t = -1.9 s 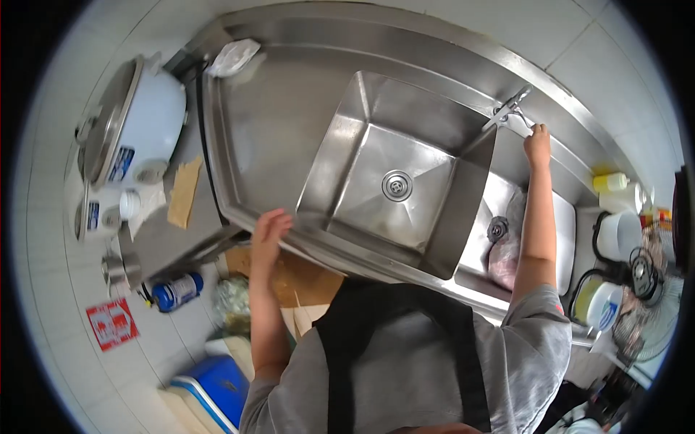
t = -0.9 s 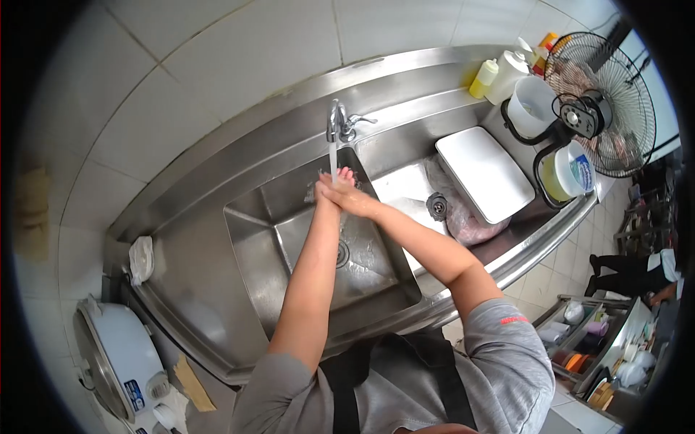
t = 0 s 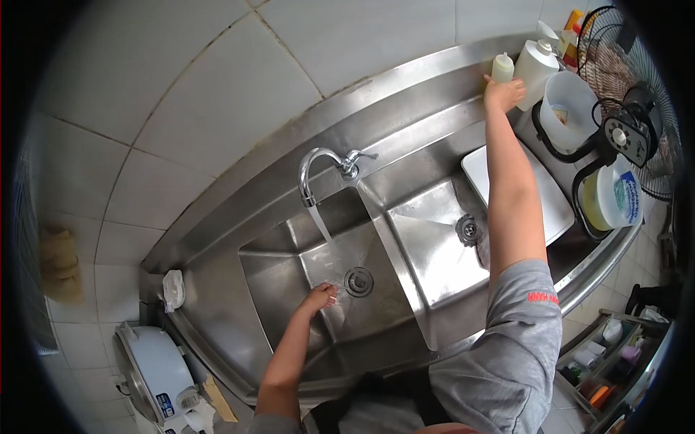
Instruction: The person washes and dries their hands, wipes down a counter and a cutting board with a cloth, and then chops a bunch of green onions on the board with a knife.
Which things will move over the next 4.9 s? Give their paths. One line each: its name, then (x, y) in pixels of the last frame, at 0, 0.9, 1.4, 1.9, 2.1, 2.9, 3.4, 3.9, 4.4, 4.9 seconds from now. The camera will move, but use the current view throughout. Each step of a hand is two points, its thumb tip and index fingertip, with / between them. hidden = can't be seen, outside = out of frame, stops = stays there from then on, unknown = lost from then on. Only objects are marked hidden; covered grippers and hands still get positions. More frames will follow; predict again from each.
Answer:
yellow soap squeeze bottle: (502, 76) (399, 251) (414, 207) (498, 80) stops
left hand: (335, 288)/(336, 290) (341, 263)/(364, 254) (332, 263)/(349, 248) (306, 287)/(320, 272) (316, 270)/(336, 253) (329, 288)/(351, 272) (328, 295)/(341, 275) (309, 282)/(318, 272) (298, 243)/(300, 232) (319, 217)/(342, 208)
right hand: (487, 79)/(514, 81) (396, 283)/(360, 275) (405, 240)/(409, 193) (495, 83)/(522, 72) (386, 199)/(380, 169) (336, 286)/(348, 271) (330, 263)/(334, 243) (300, 319)/(307, 311) (318, 213)/(309, 218) (302, 211)/(304, 214)

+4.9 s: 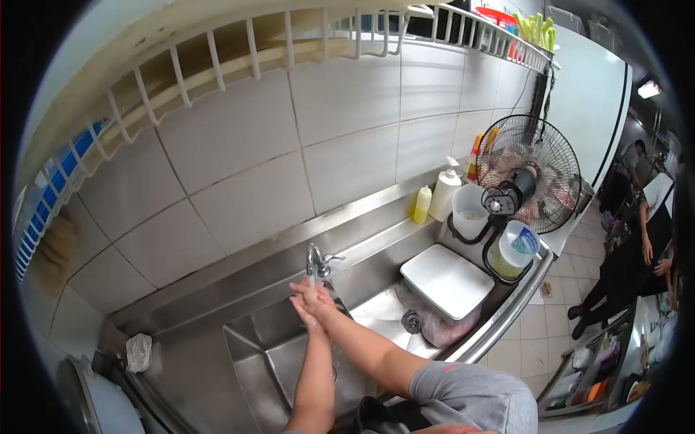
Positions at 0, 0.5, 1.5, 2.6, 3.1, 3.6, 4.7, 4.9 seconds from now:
tan wiping cloth: outside outside outside outside outside outside (198, 432) (261, 373)
left hand: (307, 294)/(322, 290) (310, 289)/(324, 291) (301, 308)/(305, 302) (298, 353)/(297, 347) (322, 370)/(318, 367) (319, 390)/(313, 380) outside/(189, 432) (235, 367)/(248, 366)
right hand: (301, 282)/(301, 285) (308, 306)/(309, 305) (306, 278)/(306, 297) (302, 302)/(301, 307) (318, 323)/(315, 325) (334, 356)/(327, 346) (315, 304)/(313, 305) (305, 287)/(306, 299)

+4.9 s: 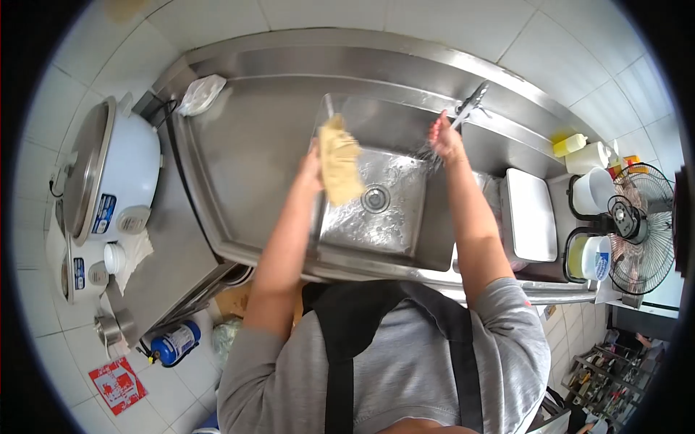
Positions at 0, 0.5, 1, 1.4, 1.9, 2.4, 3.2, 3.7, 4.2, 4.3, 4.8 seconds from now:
tan wiping cloth: (340, 162) (447, 149) (407, 157) (347, 174) (342, 153) (427, 173) (438, 152) (412, 167) (385, 185) (385, 190) (394, 181)
left hand: (320, 140)/(334, 146) (454, 138)/(452, 136) (410, 160)/(401, 156) (361, 154)/(353, 157) (352, 142)/(343, 138) (438, 167)/(431, 162) (441, 160)/(437, 143) (429, 185)/(431, 181) (400, 186)/(397, 192) (400, 195)/(404, 194) (408, 182)/(400, 190)
right hand: (445, 112)/(437, 122) (442, 125)/(442, 122) (435, 136)/(434, 132) (442, 115)/(439, 130) (424, 128)/(423, 137) (445, 140)/(441, 135) (449, 131)/(438, 136) (403, 145)/(395, 142) (369, 157)/(371, 157) (369, 168)/(365, 165) (371, 135)/(380, 159)

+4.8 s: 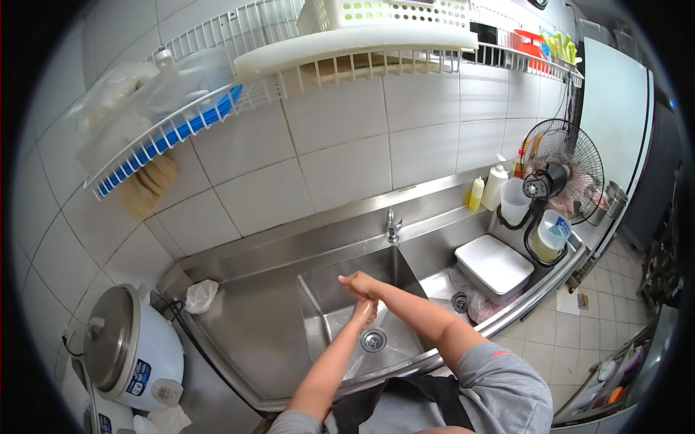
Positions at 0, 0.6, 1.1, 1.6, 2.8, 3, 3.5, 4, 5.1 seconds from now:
tan wiping cloth: (368, 303) (368, 314) (407, 315) (398, 324) (166, 400) (168, 425) (155, 406) (205, 424) hidden
left hand: (377, 298)/(374, 306) (349, 305)/(359, 308) (386, 315)/(377, 305) (340, 308)/(342, 304) (167, 387)/(172, 385) (172, 407)/(175, 399) (146, 406)/(141, 399) (205, 422)/(199, 418) unknown
right hand: (337, 279)/(350, 291) (378, 294)/(382, 300) (403, 293)/(402, 295) (401, 288)/(392, 299) (167, 360)/(160, 352) (165, 383)/(157, 375) (167, 371)/(166, 369) (216, 417)/(209, 415) unknown

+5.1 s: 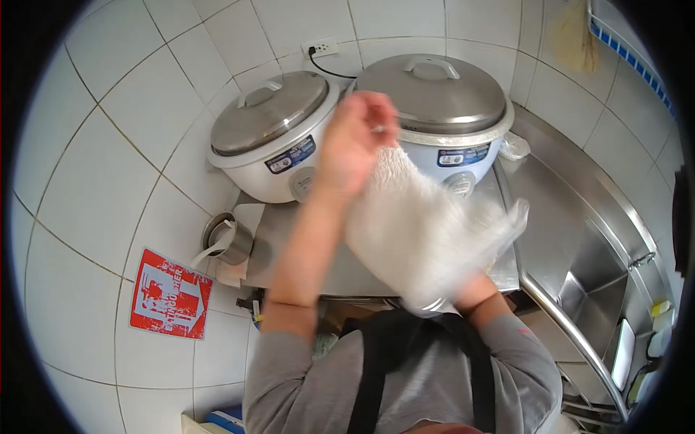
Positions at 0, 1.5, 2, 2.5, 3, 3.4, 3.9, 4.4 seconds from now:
white hand towel: (426, 233) (560, 269) (533, 260) (475, 221) (396, 228) (327, 197) (264, 105) (302, 103)
left hand: (354, 98)/(378, 102) (564, 233)/(570, 221) (543, 233)/(549, 219) (469, 208)/(483, 187) (398, 228)/(401, 207) (248, 191)/(271, 166) (227, 118)/(227, 108) (504, 110)/(507, 71)
right hand: (408, 179)/(383, 167) (570, 232)/(577, 195) (605, 211)/(577, 158) (532, 229)/(522, 180) (398, 220)/(396, 204) (341, 197)/(346, 163) (276, 119)/(275, 105) (634, 94)/(632, 69)

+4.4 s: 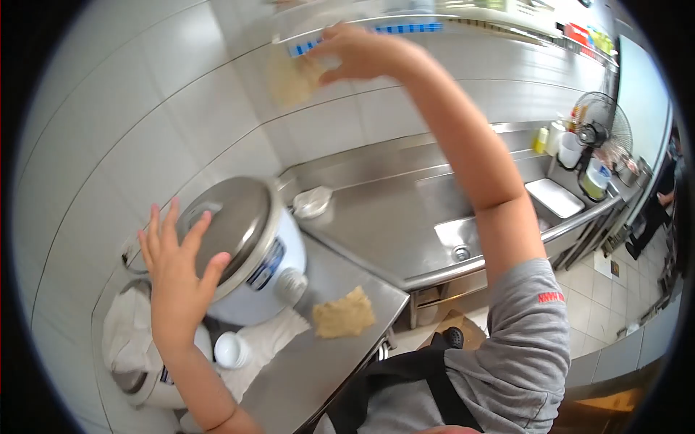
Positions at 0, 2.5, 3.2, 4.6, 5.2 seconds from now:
tan wiping cloth: (343, 314) (343, 314) (343, 314) (382, 238) (362, 212)
white plastic cutting board: (500, 17) hidden (427, 176) (475, 167) (522, 172)

